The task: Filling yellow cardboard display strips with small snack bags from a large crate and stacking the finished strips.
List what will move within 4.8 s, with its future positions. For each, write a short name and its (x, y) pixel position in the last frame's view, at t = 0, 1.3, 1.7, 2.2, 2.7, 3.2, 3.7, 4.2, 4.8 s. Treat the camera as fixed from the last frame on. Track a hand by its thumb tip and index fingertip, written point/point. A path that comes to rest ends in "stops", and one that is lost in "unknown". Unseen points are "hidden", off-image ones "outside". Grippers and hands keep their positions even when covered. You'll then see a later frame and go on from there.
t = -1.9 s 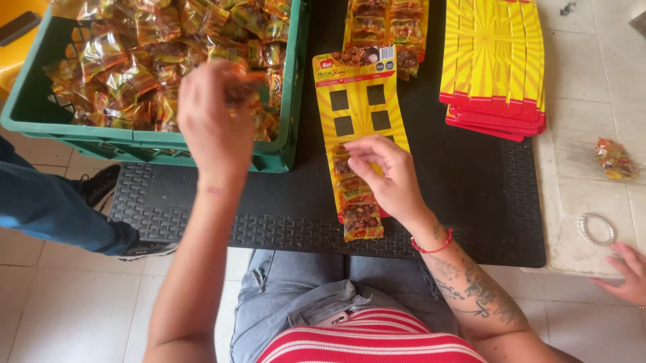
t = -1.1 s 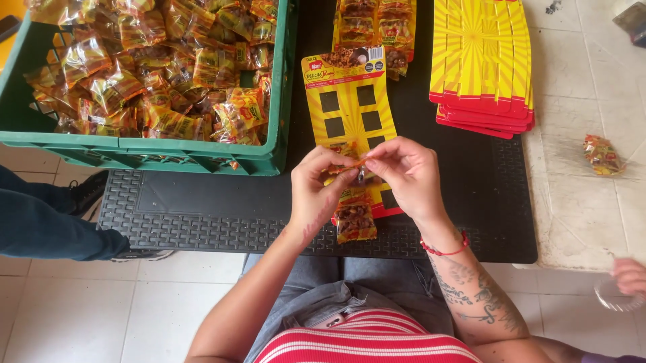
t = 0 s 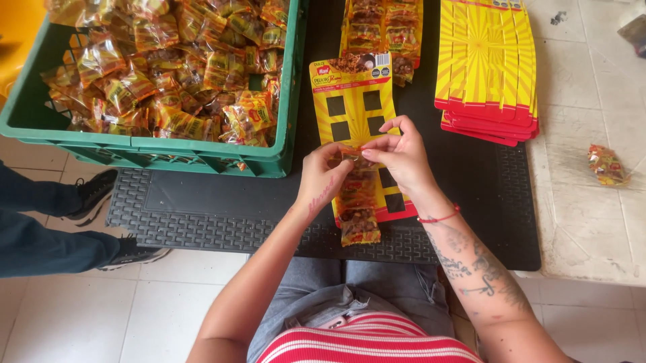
stack of filled display strips: (382, 30) (382, 30) (382, 30) (382, 30) (382, 30) (382, 30) outside outside outside
small orange snack bag: (353, 166) (340, 135) stops
small orange snack bag: hidden hidden (239, 53) (352, 159) (354, 166) (334, 106) (335, 112) (342, 117) (344, 106)
left hand: (351, 161)/(354, 155) (226, 69)/(204, 52) (224, 61)/(228, 50) (327, 166)/(340, 148) (350, 157)/(345, 154) (315, 102)/(314, 89) (406, 219)/(400, 170) (392, 227)/(399, 194) (394, 218)/(391, 197)
right hand: (360, 154)/(381, 129) (343, 153)/(345, 148) (362, 146)/(359, 147) (361, 154)/(358, 146) (363, 150)/(364, 146) (340, 98)/(344, 94) (402, 81)/(382, 47) (392, 46)/(378, 19) (334, 123)/(333, 95)

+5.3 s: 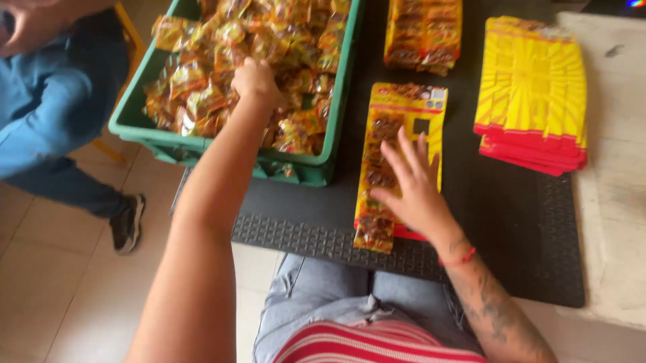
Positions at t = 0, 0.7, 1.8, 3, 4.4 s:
small orange snack bag: hidden (256, 53) (422, 251) (422, 242) (422, 242)
small orange snack bag: hidden hidden hidden (232, 80) (424, 204)
left hand: (283, 110)/(264, 77) (269, 65)/(255, 57) (411, 229)/(411, 230) (233, 82)/(235, 72) (414, 186)/(409, 185)
right hand: (374, 193)/(384, 147) (418, 204)/(420, 189) (430, 235)/(430, 234) (435, 216)/(434, 219) (434, 187)/(434, 186)

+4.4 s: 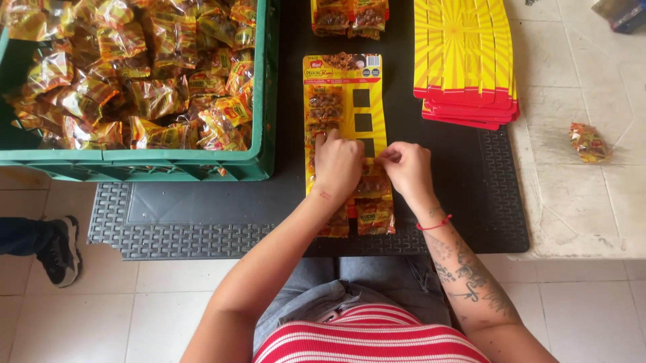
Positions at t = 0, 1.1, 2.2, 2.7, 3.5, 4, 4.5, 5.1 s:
small orange snack bag: hidden (249, 13) (366, 153) (365, 160) stops
small orange snack bag: hidden hidden hidden hidden (255, 70) (358, 160) (364, 154) (369, 127)
left hand: (361, 160)/(356, 159) (230, 34)/(232, 39) (349, 135)/(350, 125) (207, 58)/(190, 35) (258, 78)/(249, 80) (342, 148)/(344, 162) (356, 166)/(355, 171) (349, 107)/(358, 106)
right hand: (380, 158)/(380, 157) (361, 163)/(364, 148) (374, 136)/(375, 126) (350, 158)/(354, 144) (350, 149)/(359, 119) (366, 169)/(369, 157) (375, 169)/(377, 154) (379, 112)/(391, 101)

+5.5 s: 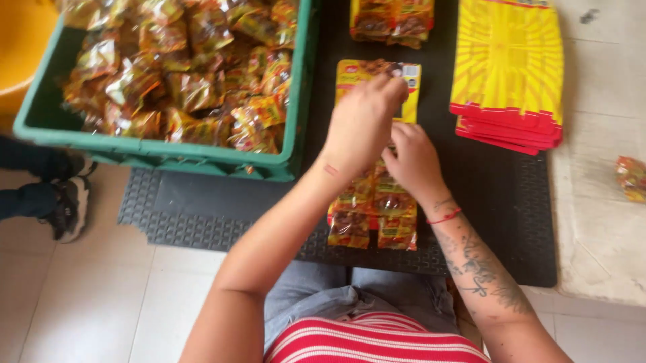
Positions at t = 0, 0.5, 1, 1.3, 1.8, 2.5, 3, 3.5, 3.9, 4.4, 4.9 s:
yellow display strip with snack bags: (376, 141) (376, 141) (376, 141) (376, 141) (376, 141) (371, 166) (415, 8) outside stops
stack of empty yellow strips: (509, 71) (509, 71) (509, 71) (509, 71) (509, 71) (509, 71) (509, 71) (509, 71) (515, 75) (477, 159) (508, 155)
yellow display strip with square holes: hidden hidden hidden hidden hidden hidden hidden hidden (506, 69) (456, 149) (444, 144)
small orange snack bag: (353, 143) (353, 143) (353, 143) (353, 143) (352, 150) (351, 159) (387, 0) outside hidden hidden hidden
small orange snack bag: (357, 112) (357, 112) (357, 112) (357, 112) (356, 118) (354, 127) outside outside hidden hidden hidden
small orange snack bag: (397, 233) (397, 233) (397, 233) (397, 233) (397, 233) (386, 256) (415, 116) (413, 26) stops
small orange snack bag: (395, 203) (395, 203) (395, 203) (395, 203) (395, 203) (385, 223) (421, 82) outside hidden hidden hidden
small orange snack bag: (390, 178) (390, 178) (390, 178) (390, 178) (390, 178) (388, 196) (428, 45) outside hidden hidden hidden
small orange snack bag: (398, 140) (395, 141) (395, 141) (395, 141) (395, 141) (392, 165) (438, 3) outside hidden hidden hidden
small orange snack bag: hidden hidden (389, 149) (400, 175) (393, 111) (393, 130) outside outside hidden hidden hidden
left hand: (376, 106)/(392, 96) (220, 31)/(218, 16) (386, 147)/(387, 144) (394, 160)/(393, 161) (375, 95)/(375, 96) (362, 154)/(320, 110) (385, 93)/(366, 76) (378, 69)/(360, 46) (411, 142)/(410, 115) (423, 244)/(435, 184) (421, 238)/(433, 184)
right hand: (380, 149)/(381, 131) (379, 161)/(392, 131) (391, 164)/(402, 150) (399, 173)/(411, 152) (405, 95)/(409, 87) (392, 126)/(400, 116) outside (426, 49)/(456, 2) (447, 124)/(473, 87) (472, 93)/(497, 85) (495, 73)/(498, 82)

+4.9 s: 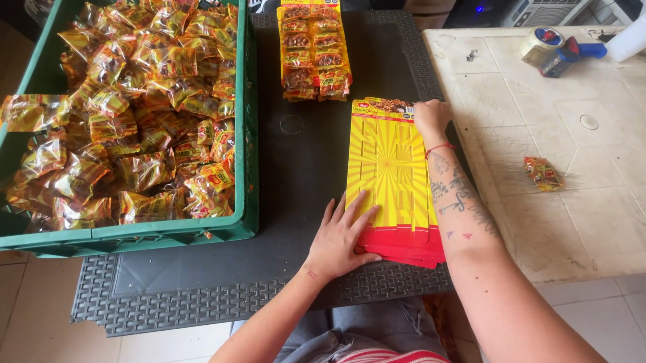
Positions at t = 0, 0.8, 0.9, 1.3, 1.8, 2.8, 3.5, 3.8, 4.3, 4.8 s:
stack of empty yellow strips: (397, 178) (397, 178) (397, 178) (397, 178) (408, 157) (391, 90) stops
yellow display strip with square holes: (390, 171) (385, 216) (385, 271) (455, 237) (346, 231) (334, 186) stops
small orange snack bag: hidden hidden hidden hidden hidden hidden (236, 159) (322, 229) (324, 278) (315, 260)
left hand: (380, 259)/(379, 208) (368, 241)/(352, 203) (359, 226)/(342, 199) (334, 205)/(351, 200) (315, 262)/(306, 244) (157, 142)/(123, 119) (213, 145)/(208, 169) (300, 216)/(311, 207) (314, 255)/(315, 252) (305, 243)/(296, 237)
right hand: (411, 107)/(417, 113) (420, 254)/(417, 264) (466, 306)/(443, 321) (541, 196)/(537, 190) (404, 230)/(412, 195) (416, 182)/(423, 158) (370, 214)/(367, 201) (340, 237)/(342, 220) (334, 254)/(333, 253) (326, 240)/(328, 231)

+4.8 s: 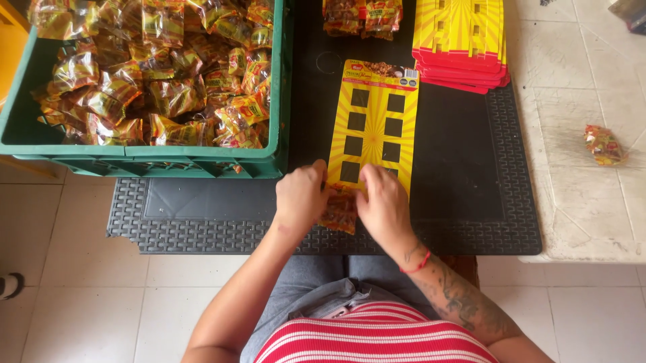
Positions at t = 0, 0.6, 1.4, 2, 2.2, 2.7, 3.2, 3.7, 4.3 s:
small orange snack bag: (340, 210) (353, 213) stops
small orange snack bag: hidden hidden (359, 166) (369, 201) (354, 198) (351, 175) stops
small orange snack bag: hidden hidden hidden hidden hidden hidden hidden (324, 142) (367, 172)
left hand: (332, 191)/(323, 185) (163, 72)/(146, 45) (358, 199)/(335, 160) (361, 186)/(364, 187) (351, 178)/(351, 178) (343, 152)/(346, 147) (185, 40)/outside (339, 144)/(322, 115) (360, 184)/(359, 175)
right hand: (354, 191)/(358, 182) (338, 247)/(331, 188) (385, 150)/(387, 147) (373, 183)/(372, 171) (370, 182)/(369, 174) (357, 164)/(356, 160) (335, 179)/(339, 155) (350, 167)/(351, 151) (394, 166)/(395, 165)

